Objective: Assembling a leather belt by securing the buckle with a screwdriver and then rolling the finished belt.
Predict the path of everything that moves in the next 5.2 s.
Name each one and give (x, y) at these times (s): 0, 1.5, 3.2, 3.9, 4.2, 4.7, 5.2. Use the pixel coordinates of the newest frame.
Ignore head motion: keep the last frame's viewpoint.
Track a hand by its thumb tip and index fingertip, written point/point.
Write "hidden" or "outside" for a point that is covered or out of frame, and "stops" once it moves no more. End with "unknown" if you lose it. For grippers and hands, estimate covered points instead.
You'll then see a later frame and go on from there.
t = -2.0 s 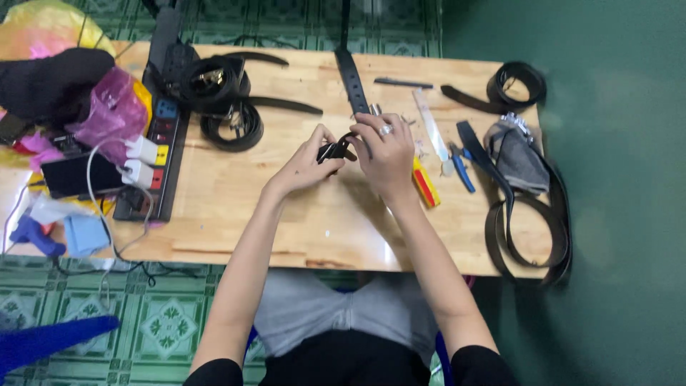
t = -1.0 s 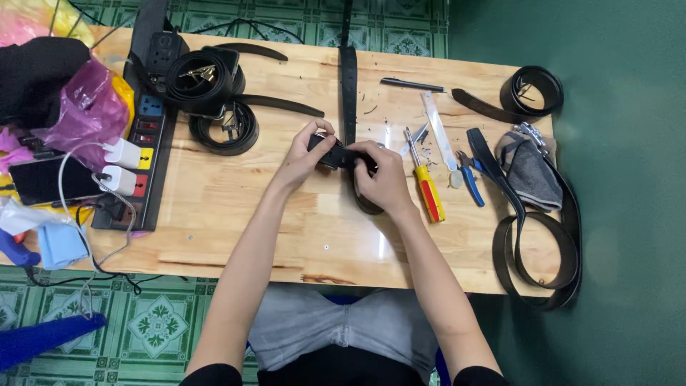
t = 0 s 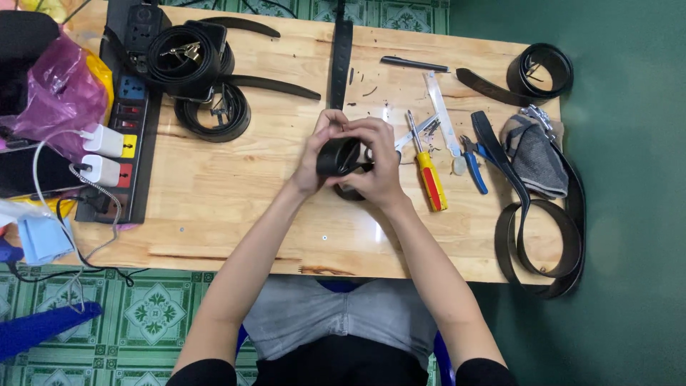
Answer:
black leather belt with punched holes: (339, 157) (329, 131) outside (339, 177) (342, 139) (351, 147) (359, 134)
left hand: (324, 130)/(344, 121) (334, 139)/(323, 108) unknown
right hand: (325, 185)/(343, 132) (344, 158)/(344, 139) outside (384, 254)/(400, 230) (331, 166)/(355, 144) (334, 165)/(353, 118) (349, 174)/(374, 113)

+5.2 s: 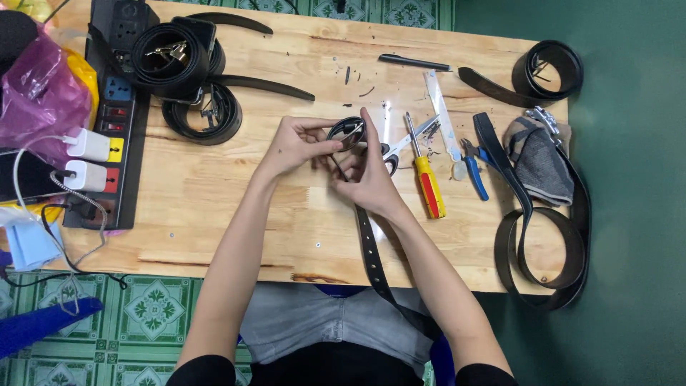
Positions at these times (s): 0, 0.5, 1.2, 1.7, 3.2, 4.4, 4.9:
black leather belt with punched holes: (349, 137) (344, 133) (340, 132) (347, 123) (338, 159) (329, 122) (332, 169)
left hand: (338, 147)/(339, 122) (341, 136)/(342, 112) (330, 115)/(319, 102) (345, 128)/(331, 109) (330, 176)/(345, 122) (334, 121)/(324, 87) (334, 172)/(347, 137)
right hand: (338, 179)/(365, 115) (338, 173)/(365, 106) (344, 151)/(351, 133) (354, 145)/(366, 127) (327, 182)/(342, 137) (340, 175)/(350, 130) (333, 200)/(332, 134)

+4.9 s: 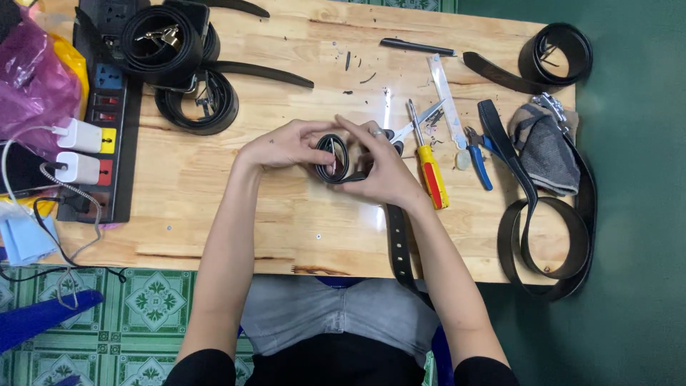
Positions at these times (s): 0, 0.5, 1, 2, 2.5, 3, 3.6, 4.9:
black leather belt with punched holes: (333, 159) (375, 129) (381, 122) (332, 154) (380, 126) (327, 103) (354, 124) (335, 155)
left hand: (335, 162)/(348, 126) (361, 138)/(355, 109) (369, 131)/(358, 109) (324, 138)/(330, 127) (363, 135)/(359, 112) (313, 106)/(311, 91) (331, 115)/(333, 99) (323, 150)/(332, 127)
right hand: (334, 191)/(333, 122) (348, 146)/(385, 106) (360, 135)/(401, 102) (323, 183)/(326, 124) (357, 140)/(399, 106) (341, 162)/(354, 108) (342, 149)/(365, 105) (335, 183)/(338, 130)

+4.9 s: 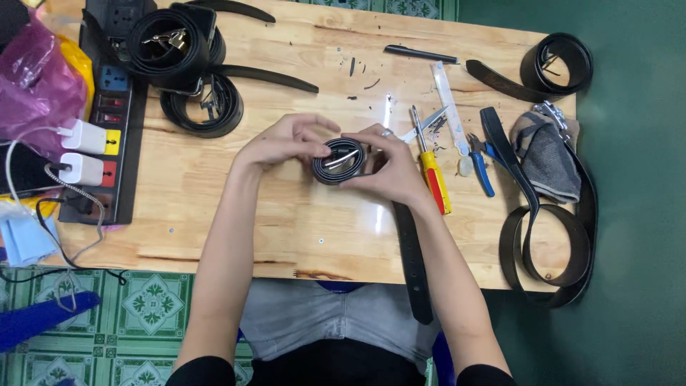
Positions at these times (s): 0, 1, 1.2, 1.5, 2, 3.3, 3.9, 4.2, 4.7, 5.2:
black leather belt with punched holes: (340, 161) (333, 94) (332, 117) (329, 168) (380, 129) (332, 171) (371, 119) (349, 113) (338, 135) (350, 160)
left hand: (328, 156)/(337, 133) (331, 107)/(324, 95) (324, 123)/(325, 109) (331, 155)/(334, 154) (370, 140)/(365, 122) (331, 156)/(330, 152) (371, 137)/(363, 123) (347, 129)/(344, 117) (330, 151)/(331, 143) (335, 158)/(343, 148)
right hand: (340, 189)/(343, 137) (361, 156)/(376, 107) (357, 153)/(374, 107) (323, 195)/(329, 132) (364, 136)/(404, 118) (330, 194)/(333, 135) (362, 131)/(402, 111) (357, 137)/(378, 105) (353, 164)/(370, 121) (335, 206)/(344, 124)

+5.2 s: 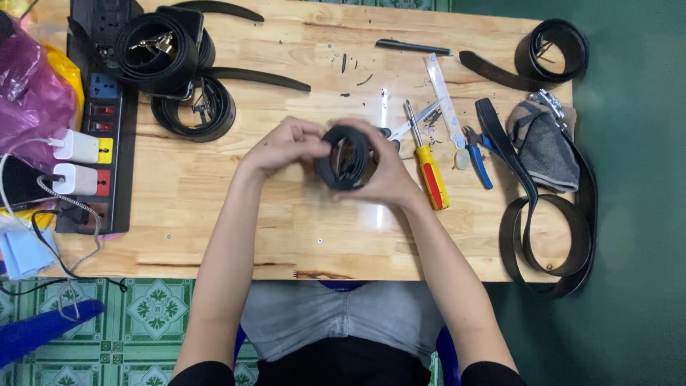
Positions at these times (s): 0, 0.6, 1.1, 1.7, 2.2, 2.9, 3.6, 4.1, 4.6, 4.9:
black leather belt with punched holes: (344, 158) (374, 119) (363, 132) (361, 128) (340, 144) (221, 190) (173, 163) (175, 164) (162, 165) (162, 165)
left hand: (330, 157)/(338, 146) (358, 142)/(356, 114) (345, 145)/(345, 113) (355, 149)/(346, 98) (333, 187)/(328, 118) (230, 231)/(222, 174) (178, 203)/(147, 130) (186, 210)/(163, 136) (329, 124)/(339, 103) (323, 113)/(334, 106)
right hand: (330, 206)/(337, 122) (337, 144)/(398, 85) (332, 154)/(372, 105) (338, 146)/(372, 105) (323, 175)/(344, 115) (299, 222)/(293, 161) (299, 216)/(287, 172) (302, 210)/(289, 174) (423, 113)/(424, 107) (512, 88)/(546, 40)

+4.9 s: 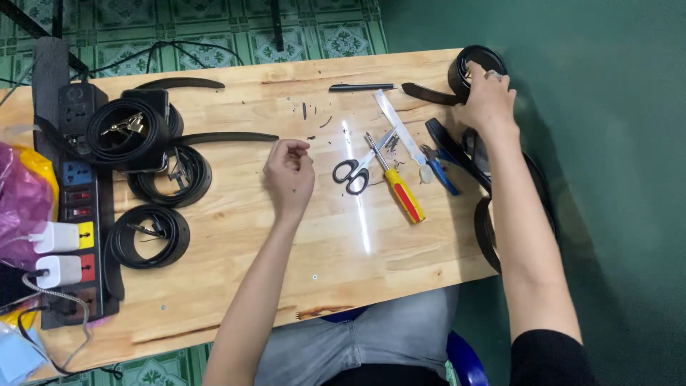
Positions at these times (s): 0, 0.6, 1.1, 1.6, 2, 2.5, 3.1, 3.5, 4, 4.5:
black leather belt with orange lettering: (477, 73) (469, 46) (323, 142) (332, 158) (339, 175) (364, 183) (306, 196) (339, 239) (343, 244) (347, 248)
left hand: (298, 159)/(307, 152) (298, 158)/(308, 151) (309, 153)/(330, 146) (339, 174)/(331, 162) (338, 176)/(342, 143) (333, 163)/(341, 143) (276, 176)/(290, 153) (319, 196)/(334, 204) (347, 211)/(366, 200) (356, 203)/(352, 189)
right hand: (455, 108)/(471, 66) (460, 85)/(459, 70) (342, 173)/(335, 178) (348, 168)/(352, 171) (347, 170)/(354, 164) (352, 163)/(349, 170) (381, 148)/(369, 148) (382, 145)/(371, 152) (366, 158)/(372, 143) (398, 143)/(368, 152)

